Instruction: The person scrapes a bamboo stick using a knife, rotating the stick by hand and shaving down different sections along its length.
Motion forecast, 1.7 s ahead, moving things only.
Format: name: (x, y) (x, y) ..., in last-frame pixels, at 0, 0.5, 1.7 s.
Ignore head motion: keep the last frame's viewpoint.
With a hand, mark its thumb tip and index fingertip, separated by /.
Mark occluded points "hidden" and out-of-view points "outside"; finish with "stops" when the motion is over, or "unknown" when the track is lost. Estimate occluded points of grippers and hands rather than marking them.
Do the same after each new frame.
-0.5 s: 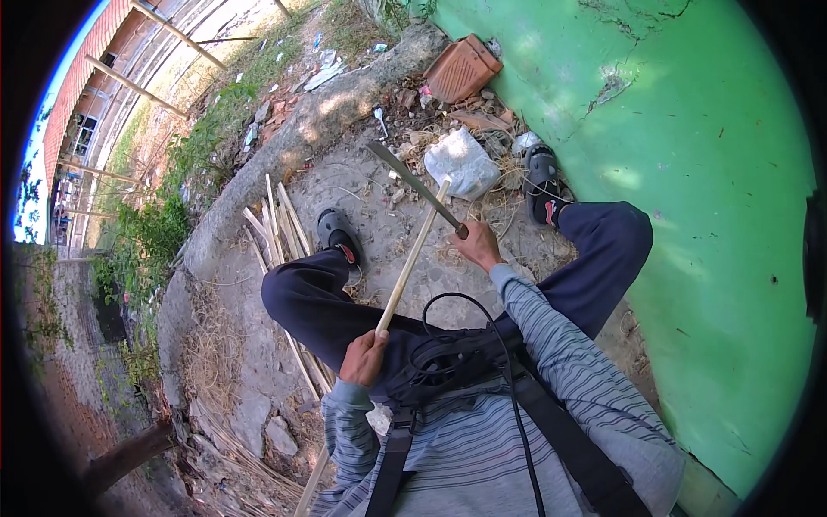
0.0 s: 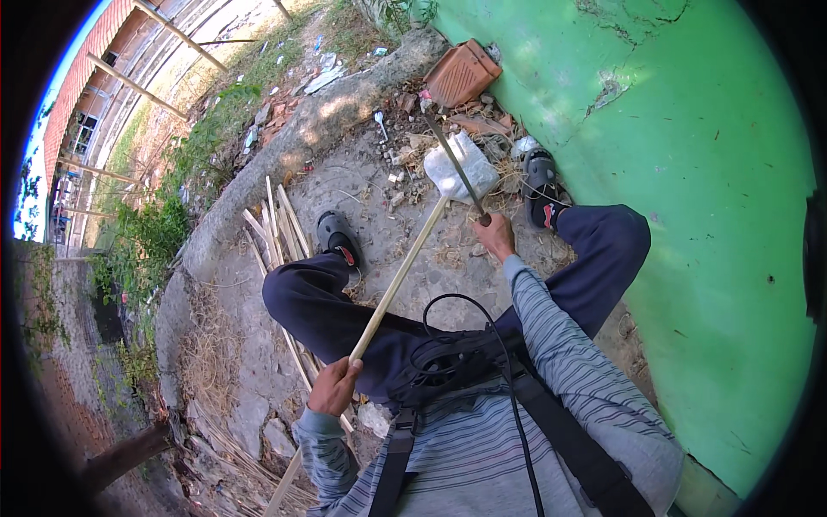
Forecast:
long pale bamboo stick: (372, 326) (288, 237) (206, 246)
long knife with wooden handle: (456, 165) (525, 107) (322, 70)
left hand: (358, 362)/(352, 375) (277, 266)/(267, 267) (347, 185)/(348, 176)
right hand: (478, 224)/(484, 228) (498, 163)/(493, 152) (369, 217)/(361, 194)

